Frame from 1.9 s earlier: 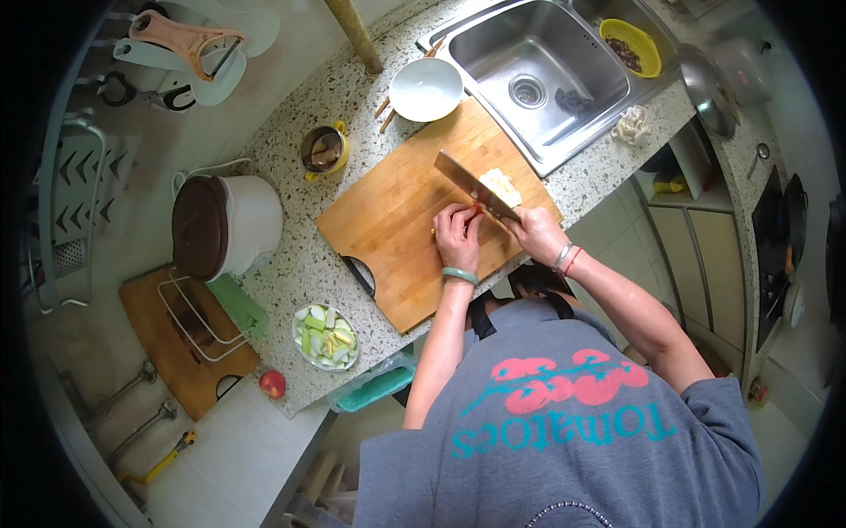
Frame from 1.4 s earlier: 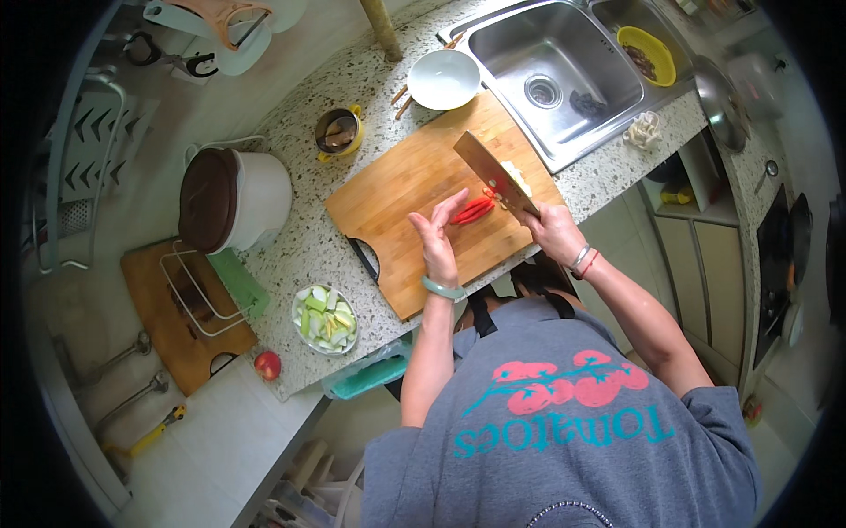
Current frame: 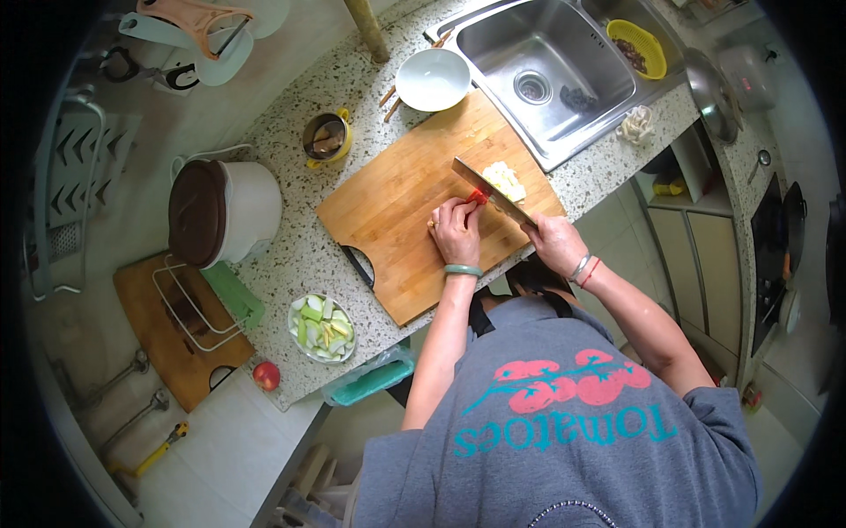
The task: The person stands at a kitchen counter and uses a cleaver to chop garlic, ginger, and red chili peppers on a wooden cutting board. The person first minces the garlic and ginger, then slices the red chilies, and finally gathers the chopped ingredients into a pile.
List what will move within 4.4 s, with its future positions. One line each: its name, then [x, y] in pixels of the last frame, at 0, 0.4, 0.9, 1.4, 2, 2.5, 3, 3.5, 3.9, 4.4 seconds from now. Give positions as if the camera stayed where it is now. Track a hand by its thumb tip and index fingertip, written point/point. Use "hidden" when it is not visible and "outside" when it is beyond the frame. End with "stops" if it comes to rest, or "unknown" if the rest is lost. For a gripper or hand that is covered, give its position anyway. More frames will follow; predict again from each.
steel cleaver with dark handle: [492, 193] [491, 196] [492, 200] [476, 196] [471, 195] [473, 187] [462, 183] [467, 186] [471, 174] [471, 193]
right hand: [525, 227]/[533, 229] [527, 229]/[538, 232] [530, 233]/[543, 236] [521, 224]/[528, 225] [515, 222]/[522, 223] [507, 215]/[519, 217] [494, 209]/[506, 212] [497, 213]/[510, 218] [501, 207]/[510, 206] [506, 221]/[519, 226]

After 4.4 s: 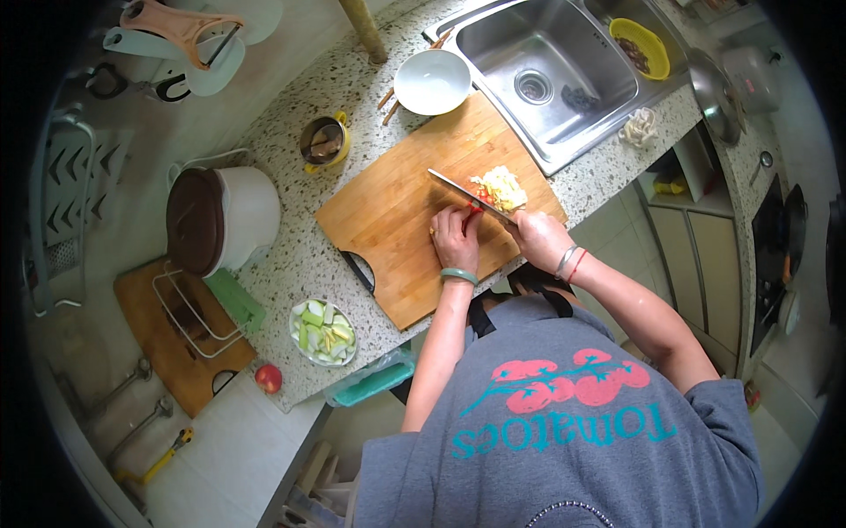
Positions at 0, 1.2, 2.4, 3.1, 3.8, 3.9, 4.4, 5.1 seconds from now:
steel cleaver with dark handle: [472, 197] [453, 188] [470, 190] [453, 189] [464, 202] [466, 205] [456, 192] [448, 200]
right hand: [507, 226]/[520, 230] [486, 217]/[496, 219] [502, 219]/[509, 217] [486, 218]/[493, 219] [504, 231]/[518, 235] [505, 233]/[519, 235] [486, 216]/[495, 216] [484, 225]/[495, 225]

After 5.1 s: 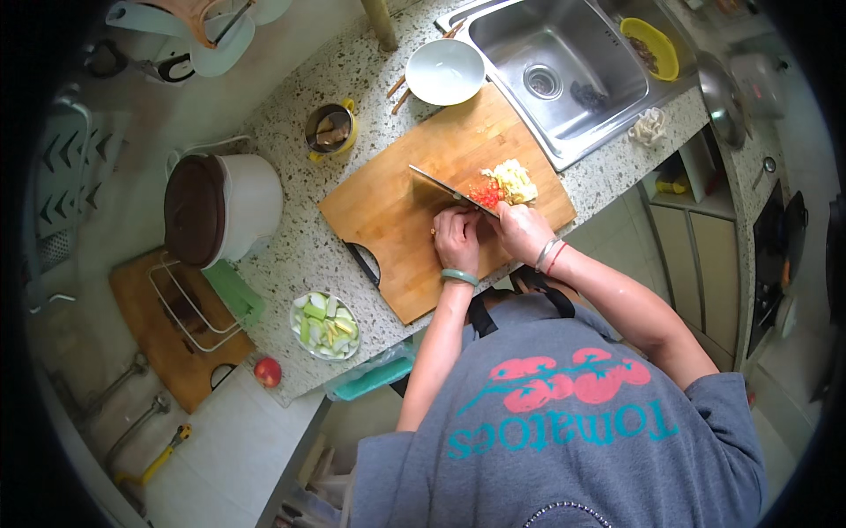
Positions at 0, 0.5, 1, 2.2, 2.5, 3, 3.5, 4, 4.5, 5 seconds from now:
steel cleaver with dark handle: [455, 193] [479, 194] [469, 181] [469, 193] [469, 197] [459, 195] [469, 195] [462, 206] [463, 196] [447, 200]
right hand: [491, 219]/[501, 219] [512, 223]/[524, 227] [497, 211]/[508, 214] [506, 220]/[518, 222] [506, 225]/[519, 227] [497, 223]/[508, 223] [505, 223]/[517, 224] [508, 225]/[515, 224] [503, 219]/[518, 220] [492, 220]/[500, 218]

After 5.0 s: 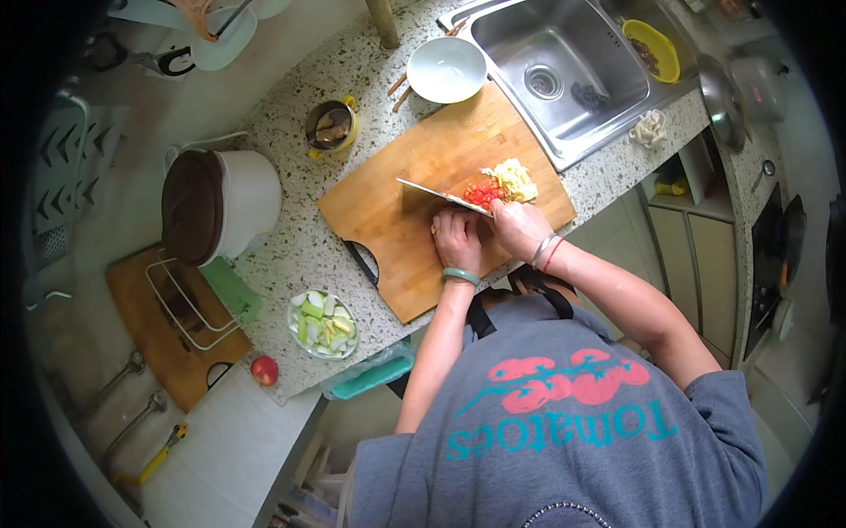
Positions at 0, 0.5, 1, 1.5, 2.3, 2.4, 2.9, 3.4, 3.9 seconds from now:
steel cleaver with dark handle: [447, 198] [466, 199] [452, 186] [470, 193] [465, 185] [465, 190] [451, 182] [461, 181] [463, 194]
right hand: [492, 219]/[500, 217] [505, 223]/[518, 223] [488, 210]/[499, 213] [509, 217]/[521, 216] [501, 211]/[514, 211] [502, 215]/[516, 216] [486, 205]/[499, 210] [496, 205]/[499, 203] [505, 216]/[517, 217]

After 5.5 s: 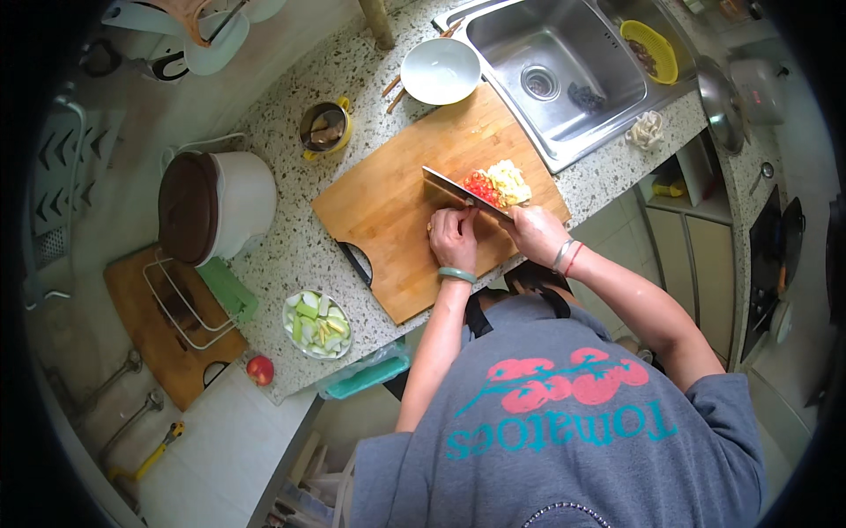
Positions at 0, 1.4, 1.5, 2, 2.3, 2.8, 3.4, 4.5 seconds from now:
steel cleaver with dark handle: [467, 195] [449, 190] [448, 189] [457, 187] [458, 188] [451, 188] [447, 186] [444, 184]
right hand: [504, 224]/[516, 224] [485, 216]/[497, 218] [483, 214]/[495, 217] [491, 210]/[501, 211] [495, 216]/[508, 220] [491, 215]/[502, 217] [484, 211]/[497, 216] [478, 213]/[492, 217]

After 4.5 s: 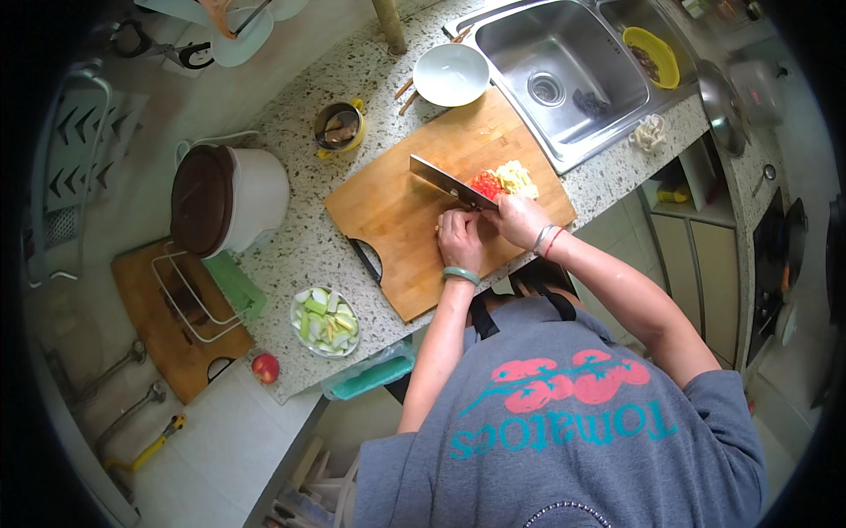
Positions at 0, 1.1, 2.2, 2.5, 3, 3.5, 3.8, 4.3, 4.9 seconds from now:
steel cleaver with dark handle: [452, 185] [443, 178] [459, 186] [447, 178] [457, 185] [459, 161] [473, 205] [482, 221] [503, 221]
left hand: [474, 213]/[469, 218] [472, 216]/[469, 219] [472, 214]/[467, 219] [473, 215]/[469, 218] [471, 216]/[467, 222] [467, 210]/[463, 205] [426, 233]/[422, 227] [540, 259]/[526, 212] [520, 232]/[494, 180]
right hand: [485, 213]/[498, 217] [478, 204]/[488, 205] [489, 212]/[502, 216] [478, 207]/[489, 212] [485, 215]/[489, 213] [490, 198]/[493, 195] [523, 221]/[533, 209] [536, 228]/[541, 223] [556, 230]/[557, 226]

